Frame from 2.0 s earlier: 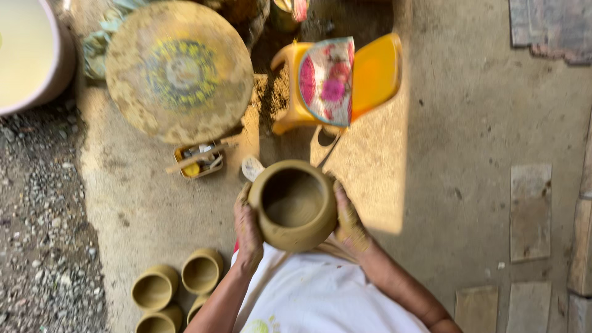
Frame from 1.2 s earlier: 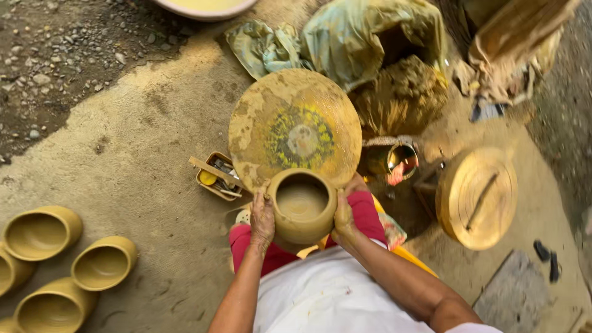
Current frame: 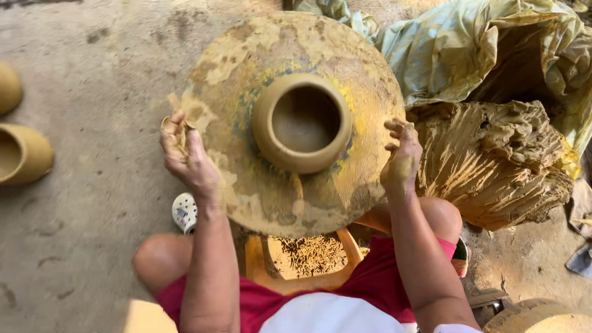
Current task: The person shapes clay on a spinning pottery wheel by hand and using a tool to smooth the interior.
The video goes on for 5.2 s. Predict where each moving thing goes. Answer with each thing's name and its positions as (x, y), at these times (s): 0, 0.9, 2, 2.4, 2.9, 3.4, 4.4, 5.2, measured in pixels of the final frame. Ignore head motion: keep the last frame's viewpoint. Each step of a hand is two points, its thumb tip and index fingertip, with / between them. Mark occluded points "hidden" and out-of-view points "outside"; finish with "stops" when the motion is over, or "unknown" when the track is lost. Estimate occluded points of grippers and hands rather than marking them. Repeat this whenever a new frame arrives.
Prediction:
round clay pot: (302, 123) (280, 87) (286, 92) (288, 105) (307, 114) stops
clay-stained pottery wheel: (291, 125) (287, 110) stops
hand-worked piece of wet clay: hidden hidden hidden hidden hidden (453, 132) (329, 221) (355, 214)
left hand: (194, 135)/(184, 120) (236, 108)/(206, 79) (269, 70)/(274, 38) (269, 80)/(246, 30) (343, 144)/(344, 112) (341, 164)/(348, 139) (325, 227)/(321, 189) (341, 222)/(344, 171)
right hand: (403, 132)/(395, 122) (350, 72)/(344, 51) (308, 78)/(309, 52) (369, 86)/(418, 50) (450, 105)/(506, 71) (444, 133)/(449, 122) (409, 190)/(426, 171) (463, 133)/(464, 134)

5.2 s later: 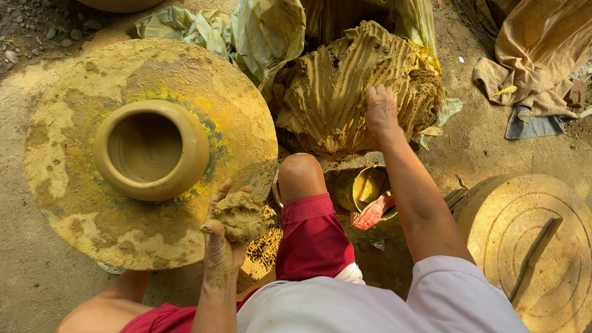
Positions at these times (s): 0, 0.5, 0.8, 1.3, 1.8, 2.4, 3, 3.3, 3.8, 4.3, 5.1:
hand-worked piece of wet clay: (240, 216) (222, 216) (219, 234) (215, 231) (227, 228) (202, 242) (231, 233) (243, 240) (234, 218) (232, 224) (211, 230)
left hand: (211, 229)/(228, 182) (202, 222)/(205, 192) (185, 255)/(205, 202) (231, 226)/(215, 214) (256, 240)/(208, 206) (239, 246)/(221, 228) (267, 253)/(237, 213) (277, 253)/(266, 223) (255, 219)/(201, 187) (267, 258)/(202, 213) (255, 237)/(230, 216)
right hand: (367, 101)/(367, 101) (320, 158)/(316, 129) (259, 231)/(241, 189) (233, 268)/(219, 215) (236, 265)/(221, 218) (250, 267)/(217, 237) (219, 253)/(205, 225) (222, 290)/(188, 243) (199, 217)/(198, 183) (197, 209)/(183, 173) (172, 265)/(153, 229)

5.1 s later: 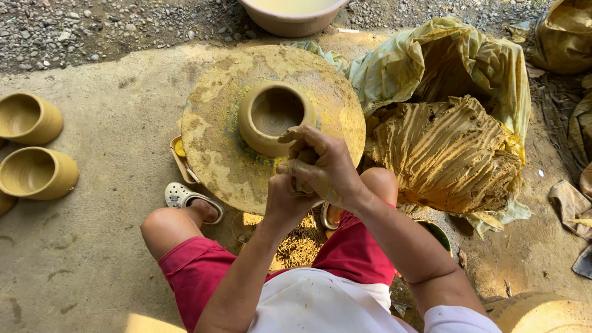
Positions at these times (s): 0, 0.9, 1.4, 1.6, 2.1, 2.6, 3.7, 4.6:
hand-worked piece of wet clay: (305, 169) (317, 187) (323, 181) (316, 179) (322, 179) (325, 157) (324, 118) (322, 123)
left hand: (326, 194)/(314, 173) (332, 231)/(330, 181) (338, 216)/(330, 192) (337, 213)/(309, 173) (342, 212)/(331, 177) (340, 202)/(319, 147) (273, 151)/(275, 134) (266, 149)/(268, 133)
right hand: (280, 174)/(280, 145) (293, 162)/(285, 142) (311, 151)/(292, 120) (288, 162)/(285, 121) (294, 167)/(283, 138) (308, 118)/(298, 98) (371, 61)/(376, 58) (370, 71)/(374, 70)

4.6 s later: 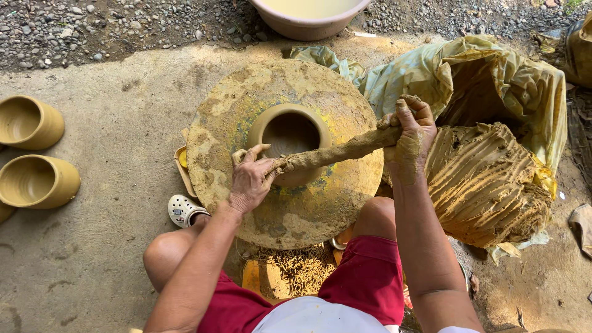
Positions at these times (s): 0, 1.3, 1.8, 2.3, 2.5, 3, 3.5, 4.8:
hand-worked piece of wet clay: (340, 151) (342, 131) (341, 125) (337, 112) (336, 111) (335, 111) (322, 132) (317, 135)
left hand: (277, 171)/(280, 155) (305, 170)/(306, 115) (311, 172)/(305, 115) (315, 160)/(304, 109) (317, 161)/(304, 114) (327, 153)/(304, 108) (232, 194)/(203, 195) (298, 168)/(304, 118)
right hand: (401, 102)/(405, 100) (377, 70)/(381, 65) (370, 61)/(373, 56) (353, 50)/(356, 45) (351, 49)/(354, 44) (349, 48)/(352, 45) (329, 80)/(337, 67) (322, 126)/(332, 103)

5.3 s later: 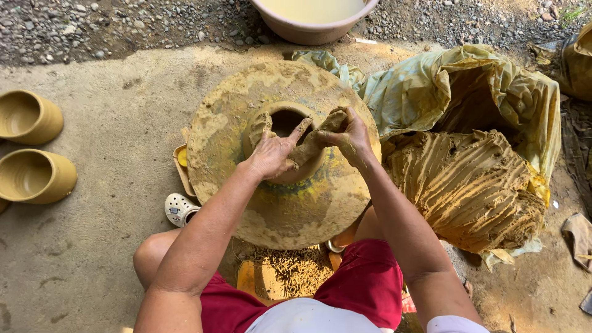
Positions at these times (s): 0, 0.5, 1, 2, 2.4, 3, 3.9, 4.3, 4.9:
left hand: (294, 167)/(306, 120) (293, 170)/(304, 122) (298, 171)/(300, 122) (308, 169)/(297, 122) (312, 167)/(298, 118) stops
right hand: (320, 134)/(330, 116) (315, 138)/(330, 113) (313, 136)/(325, 117) (334, 132)/(356, 117) (328, 155)/(347, 138) (340, 164)/(359, 149) (354, 151)/(370, 135) (346, 154)/(365, 138) (341, 159)/(358, 150)

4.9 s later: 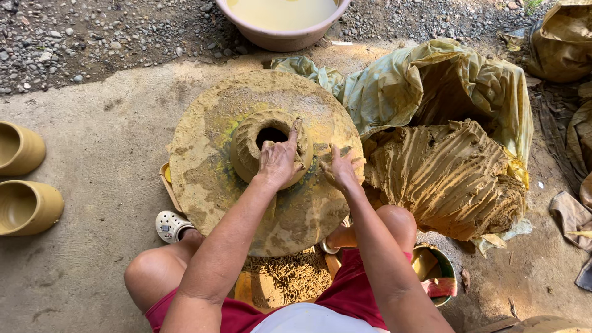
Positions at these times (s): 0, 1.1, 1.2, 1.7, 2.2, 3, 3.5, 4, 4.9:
left hand: (296, 166)/(290, 127) (190, 185)/(186, 185) (198, 195)/(189, 202) (307, 266)/(302, 262) (311, 277)/(306, 268) (217, 215)/(191, 222) (223, 221)/(200, 227) (212, 214)/(197, 221) (205, 204)/(184, 204)
right hand: (327, 160)/(343, 149) (309, 146)/(310, 137) (312, 146)/(311, 137) (312, 146)/(308, 138) (312, 148)/(307, 138) (313, 147)/(309, 139) (312, 144)/(308, 139) (312, 144)/(308, 139) (315, 166)/(317, 163)

